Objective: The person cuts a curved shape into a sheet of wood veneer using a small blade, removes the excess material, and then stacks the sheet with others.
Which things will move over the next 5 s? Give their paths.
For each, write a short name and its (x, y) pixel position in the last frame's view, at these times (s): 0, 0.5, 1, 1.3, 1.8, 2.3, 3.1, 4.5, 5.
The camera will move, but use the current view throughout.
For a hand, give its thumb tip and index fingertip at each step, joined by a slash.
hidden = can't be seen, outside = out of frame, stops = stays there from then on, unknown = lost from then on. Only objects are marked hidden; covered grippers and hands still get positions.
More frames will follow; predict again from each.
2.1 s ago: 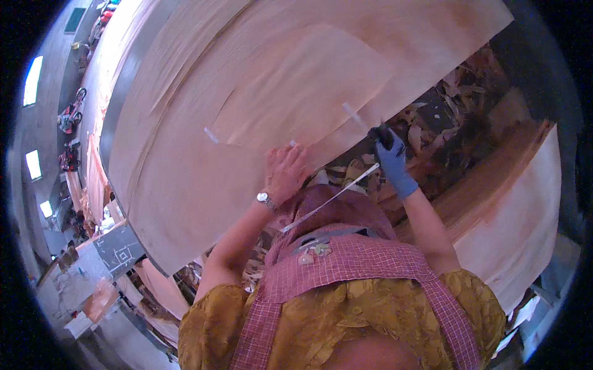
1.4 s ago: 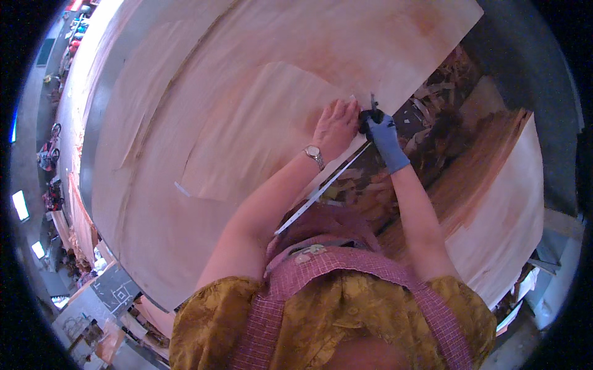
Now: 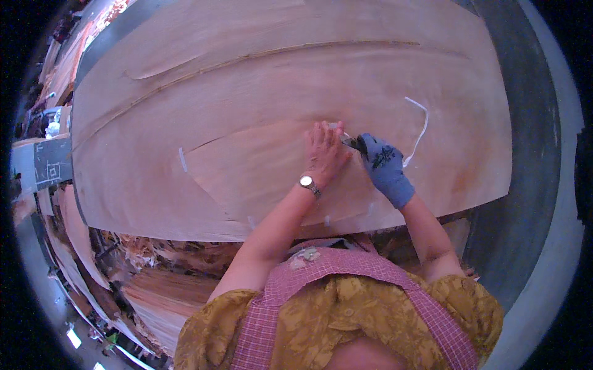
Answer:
small knife: (352, 142) (264, 103) (226, 110) (230, 110) (276, 108) (288, 120) (412, 18) outside outside
strip of white tape: (423, 131) (330, 116) (297, 116) (301, 113) (331, 173) (343, 182) (405, 96) (385, 2) (392, 11)
left hand: (348, 153)/(341, 123) (277, 156)/(253, 145) (247, 147)/(221, 135) (245, 146)/(225, 131) (261, 144)/(254, 123) (278, 133)/(268, 124) (279, 140)/(268, 121) outside outside
right hand: (363, 144)/(366, 144) (271, 109)/(267, 107) (237, 123)/(237, 119) (245, 121)/(246, 117) (269, 125)/(272, 124) (284, 135)/(292, 133) (401, 26)/(396, 27) outside outside

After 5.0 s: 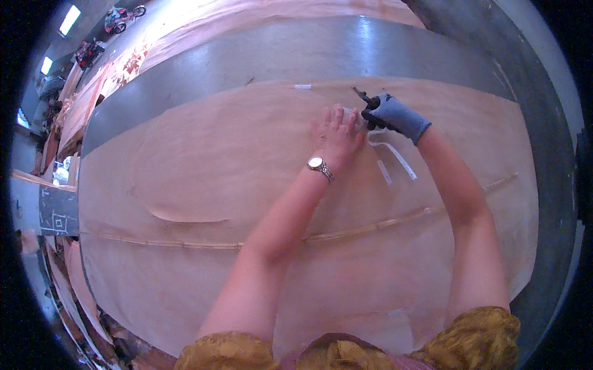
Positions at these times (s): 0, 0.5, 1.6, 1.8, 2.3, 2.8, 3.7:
small knife: (364, 97) (472, 211) (247, 149) (173, 119) (170, 109) (129, 147) (156, 173)
strip of white tape: (391, 148) (443, 202) (270, 227) (240, 197) (195, 145) (131, 162) hidden
left hand: (360, 134)/(356, 111) (281, 150)/(277, 123) (247, 234)/(252, 209) (162, 156)/(157, 147) (165, 140)/(159, 124) (121, 150)/(119, 145) (150, 201)/(145, 188)
right hand: (361, 111)/(369, 121) (454, 210)/(453, 195) (240, 163)/(252, 159) (170, 138)/(181, 135) (169, 122)/(183, 119) (130, 162)/(139, 160) (158, 186)/(165, 186)

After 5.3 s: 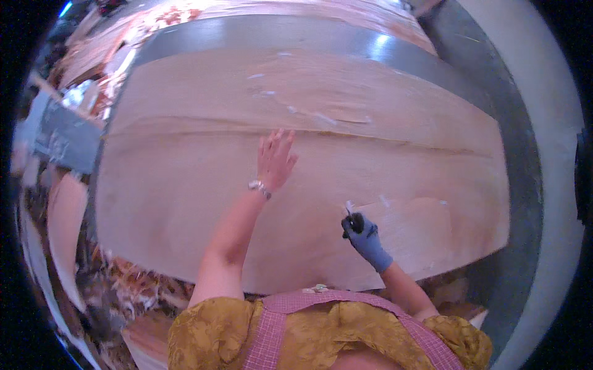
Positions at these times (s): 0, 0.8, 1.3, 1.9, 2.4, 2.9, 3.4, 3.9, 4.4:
large wood veneer sheet: (306, 148) (306, 148) (306, 148) (306, 148) (306, 148) (190, 182) (215, 188) (193, 223) (203, 227)
small knife: (350, 217) (202, 286) (128, 255) hidden hidden hidden hidden hidden hidden
long thin bamboo stick: (306, 131) (306, 131) (173, 234) (147, 269) (127, 203) (118, 215) (112, 224) (107, 223) hidden
left hand: (296, 159)/(293, 136) (143, 142)/(145, 135) (147, 242)/(159, 230) (123, 157)/(127, 138) (145, 87)/(148, 73) (132, 107)/(140, 100) (156, 263)/(162, 261) (136, 287)/(143, 286) (134, 246)/(142, 239)
right hand: (346, 224)/(350, 225) (196, 292)/(201, 286) (124, 255)/(121, 240) (133, 289)/(133, 285) (101, 245)/(106, 246) (99, 230)/(99, 229) (105, 223)/(106, 224) (104, 222)/(106, 226) (101, 233)/(106, 235)

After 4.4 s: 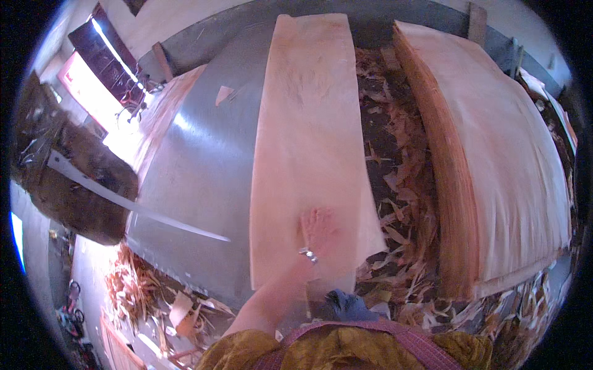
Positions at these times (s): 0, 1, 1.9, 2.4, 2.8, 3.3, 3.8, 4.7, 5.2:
large wood veneer sheet: (306, 129) (297, 117) (297, 117) (297, 117) (297, 117) (297, 117) (304, 138) (453, 155) (506, 147)
small knife: hidden (305, 99) hidden hidden hidden hidden (323, 264) (534, 276) (571, 242)
long thin bamboo stick: hidden hidden hidden hidden hidden (303, 291) (310, 305) hidden hidden
ragged veneer offcut: (308, 81) (308, 81) (314, 40) (361, 50) (204, 313) outside hidden hidden hidden
left hand: (338, 228)/(327, 211) (336, 247)/(326, 228) (336, 244)/(326, 224) (346, 108)/(345, 109) outside (306, 313)/(297, 319) (319, 313)/(309, 316) (372, 300)/(385, 305) (429, 254)/(430, 254)
right hand: (331, 304)/(333, 295) (299, 106)/(312, 92) (332, 24)/(333, 26) (370, 127)/(355, 118) (404, 237)/(393, 230) (360, 281)/(350, 273) (310, 268)/(312, 269) (531, 276)/(527, 290) (569, 241)/(567, 253)

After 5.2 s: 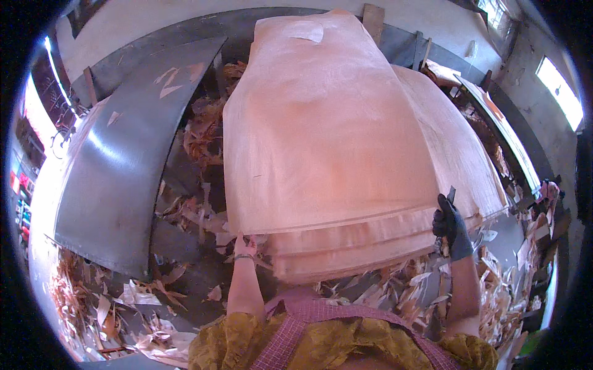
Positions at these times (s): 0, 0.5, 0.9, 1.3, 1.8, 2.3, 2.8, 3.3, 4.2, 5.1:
large wood veneer sheet: (329, 116) (385, 105) (398, 120) (396, 123) (376, 125) (374, 127) (364, 159) (361, 166) (358, 171) (358, 164)
small knife: (451, 196) (483, 173) (481, 180) (471, 189) (450, 214) stops
left hand: (238, 230)/(244, 231) (273, 203)/(276, 207) (301, 207)/(302, 212) (309, 220)/(309, 224) (294, 241)/(292, 246) (293, 243)/(293, 246) (280, 254)/(276, 257) (280, 249)/(280, 255) (264, 252)/(262, 258) (284, 238)/(281, 242)
right hand: (444, 195)/(449, 213) (478, 174)/(479, 183) (476, 180)/(477, 186) (468, 190)/(466, 193) (447, 212)/(446, 212) (447, 214)/(447, 210) (444, 220)/(446, 213) (446, 217)/(447, 210) stops

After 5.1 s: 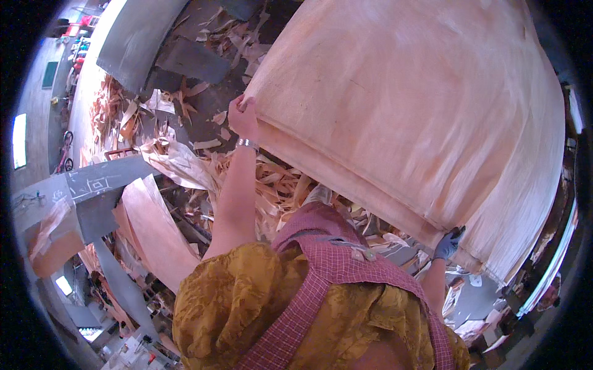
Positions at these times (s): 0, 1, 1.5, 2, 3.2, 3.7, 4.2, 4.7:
large wood veneer sheet: (408, 74) (430, 105) (432, 107) (448, 127) (477, 156) (478, 151) (479, 143) (503, 119)
small knife: (461, 230) (456, 233) (453, 234) (438, 261) hidden hidden hidden hidden
long thin bamboo stick: hidden hidden hidden hidden (490, 264) (482, 232) (483, 208) (531, 167)
left hand: (252, 98)/(247, 101) (246, 99)/(247, 108) (246, 103)/(245, 107) (347, 169)/(344, 166) (418, 198)/(417, 205) (424, 200)/(418, 205) (419, 196)/(418, 201) (429, 213)/(435, 198)
right hand: (456, 229)/(465, 227) (452, 230)/(461, 229) (451, 232)/(459, 230) (438, 256)/(439, 259) (436, 303)/(436, 300) (436, 288)/(432, 290) (431, 284)/(428, 284) (493, 226)/(485, 230)

